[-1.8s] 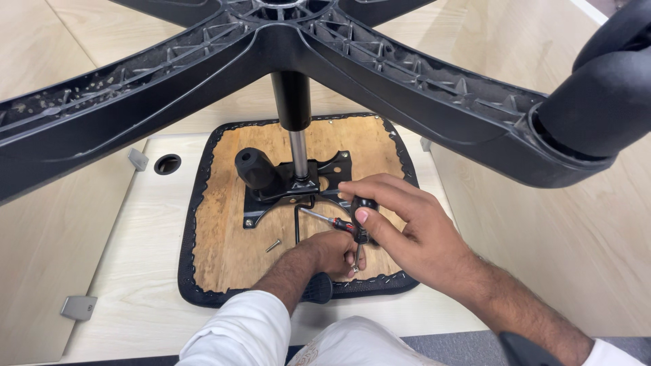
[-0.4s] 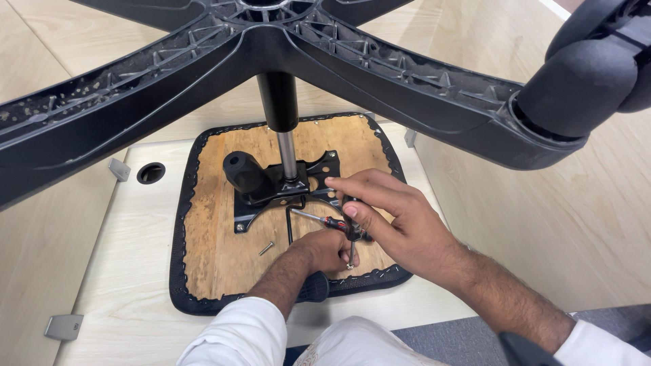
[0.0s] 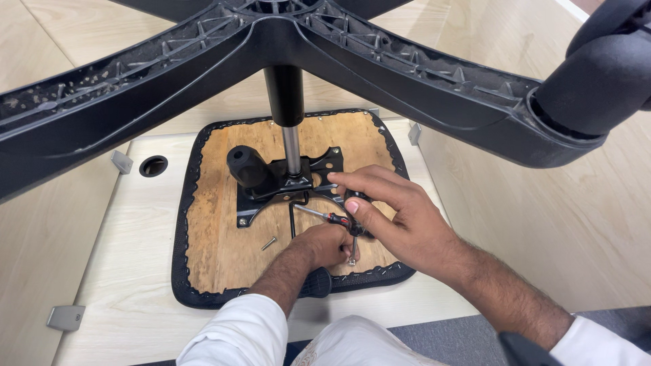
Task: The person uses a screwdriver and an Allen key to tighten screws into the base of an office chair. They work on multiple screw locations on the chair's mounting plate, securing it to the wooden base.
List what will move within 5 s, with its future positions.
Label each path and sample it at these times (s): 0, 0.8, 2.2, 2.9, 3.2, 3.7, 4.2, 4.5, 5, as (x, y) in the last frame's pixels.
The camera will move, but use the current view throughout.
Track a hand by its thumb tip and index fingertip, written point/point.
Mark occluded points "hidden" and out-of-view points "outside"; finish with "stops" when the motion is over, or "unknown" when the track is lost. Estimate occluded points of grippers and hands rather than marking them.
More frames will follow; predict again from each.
right hand: (348, 208)/(330, 181) (349, 214)/(333, 187) (355, 205)/(332, 180) (354, 200)/(338, 170) (356, 196)/(339, 164) (348, 200)/(335, 178) (346, 207)/(330, 182) (345, 211)/(336, 182) (348, 203)/(339, 166)

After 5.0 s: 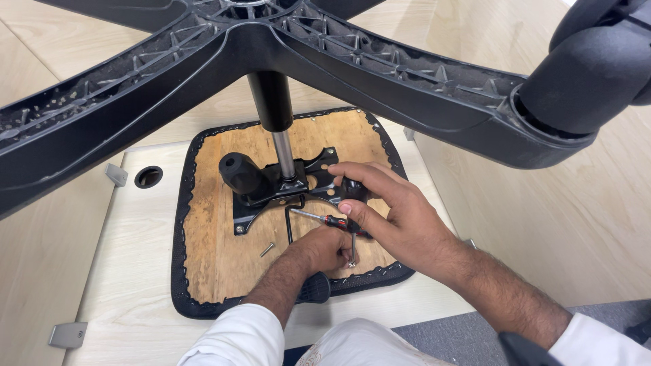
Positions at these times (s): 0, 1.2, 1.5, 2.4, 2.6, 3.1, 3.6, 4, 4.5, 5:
right hand: (342, 208)/(331, 171) (343, 210)/(324, 189) (348, 204)/(330, 187) (344, 210)/(327, 190) (348, 205)/(326, 180) (346, 217)/(331, 199) (347, 211)/(329, 188) (347, 211)/(325, 185) (343, 210)/(326, 192) (351, 203)/(329, 184)

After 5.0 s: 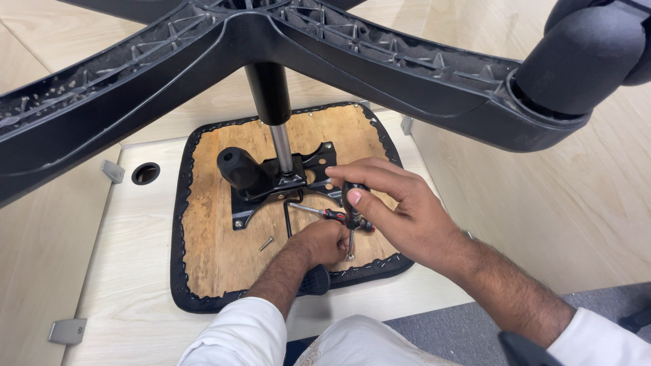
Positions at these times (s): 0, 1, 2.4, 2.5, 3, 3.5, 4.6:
right hand: (350, 194)/(329, 176) (351, 193)/(334, 163) (351, 188)/(335, 161) (352, 185)/(332, 160) (346, 192)/(333, 167) (344, 191)/(329, 171) (344, 189)/(328, 170)

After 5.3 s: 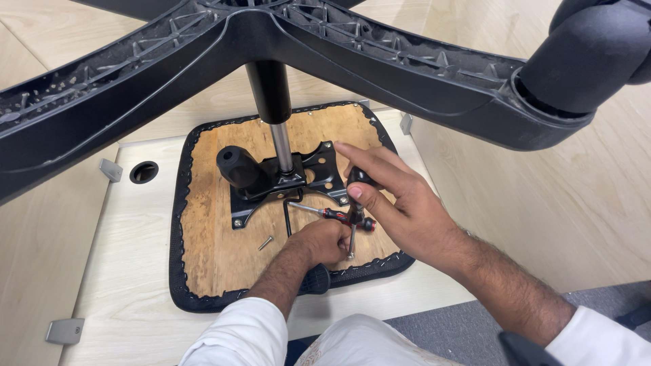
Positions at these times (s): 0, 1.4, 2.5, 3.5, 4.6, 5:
left hand: (343, 258)/(343, 253) (343, 259)/(346, 254) (344, 268)/(352, 257) (349, 267)/(353, 256) stops
right hand: (353, 189)/(338, 150) (353, 190)/(335, 170) (356, 187)/(341, 155) (338, 206)/(328, 178) (350, 187)/(341, 158) (346, 188)/(343, 160)

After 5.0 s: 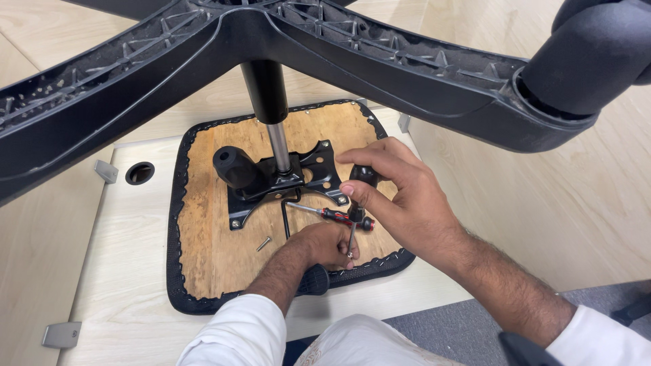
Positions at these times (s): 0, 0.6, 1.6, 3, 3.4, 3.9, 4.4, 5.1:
black-handled screwdriver: (356, 211) (347, 222) (349, 217) (355, 215) (379, 213) (361, 204) (376, 200) (361, 201)
left hand: (351, 271)/(351, 258) (349, 273)/(352, 261) (353, 271)/(353, 262) (348, 261)/(353, 256) (354, 261)/(349, 247) (368, 246)/(376, 230) (366, 252)/(372, 236) (368, 249)/(384, 219)
right hand: (344, 190)/(340, 161) (337, 206)/(319, 170) (347, 198)/(325, 170) (344, 207)/(331, 183) (364, 204)/(345, 171) (354, 214)/(337, 186) (358, 206)/(346, 173) (351, 206)/(334, 172)

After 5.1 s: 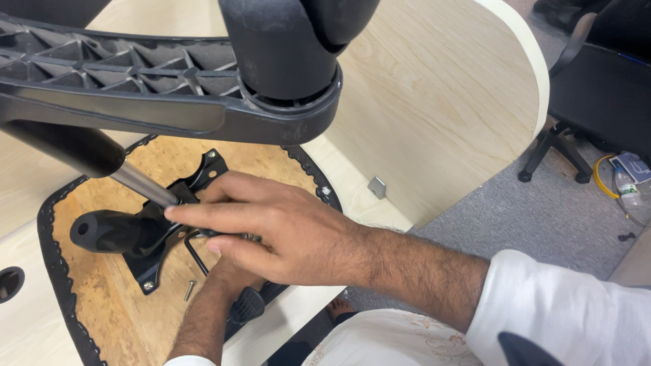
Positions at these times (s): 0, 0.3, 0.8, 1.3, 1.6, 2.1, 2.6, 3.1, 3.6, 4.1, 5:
black-handled screwdriver: (219, 234) (220, 233) (216, 227) (214, 231) (216, 233) (219, 238) (265, 185) (257, 194) (241, 211) (240, 215) (249, 207)
silver screw: hidden hidden hidden hidden (274, 254) (258, 243) (241, 232) (149, 283) (166, 301) (167, 305) (161, 307)
left hand: (294, 249)/(299, 213) (296, 247)/(300, 213) (294, 247)/(300, 217) (280, 256)/(290, 232) (283, 265)/(284, 238) (279, 254)/(276, 243) (249, 234)/(247, 229) (162, 273)/(161, 268) (170, 301)/(167, 296) (168, 306)/(167, 294) (160, 321)/(154, 307)
right hand: (205, 247)/(172, 217) (213, 239)/(162, 211) (206, 232)/(163, 209) (201, 250)/(169, 225) (202, 250)/(172, 230) (215, 251)/(169, 223) (262, 170)/(240, 123) (253, 173)/(232, 132) (236, 197)/(213, 161) (234, 199)/(210, 166) (257, 193)/(227, 145)

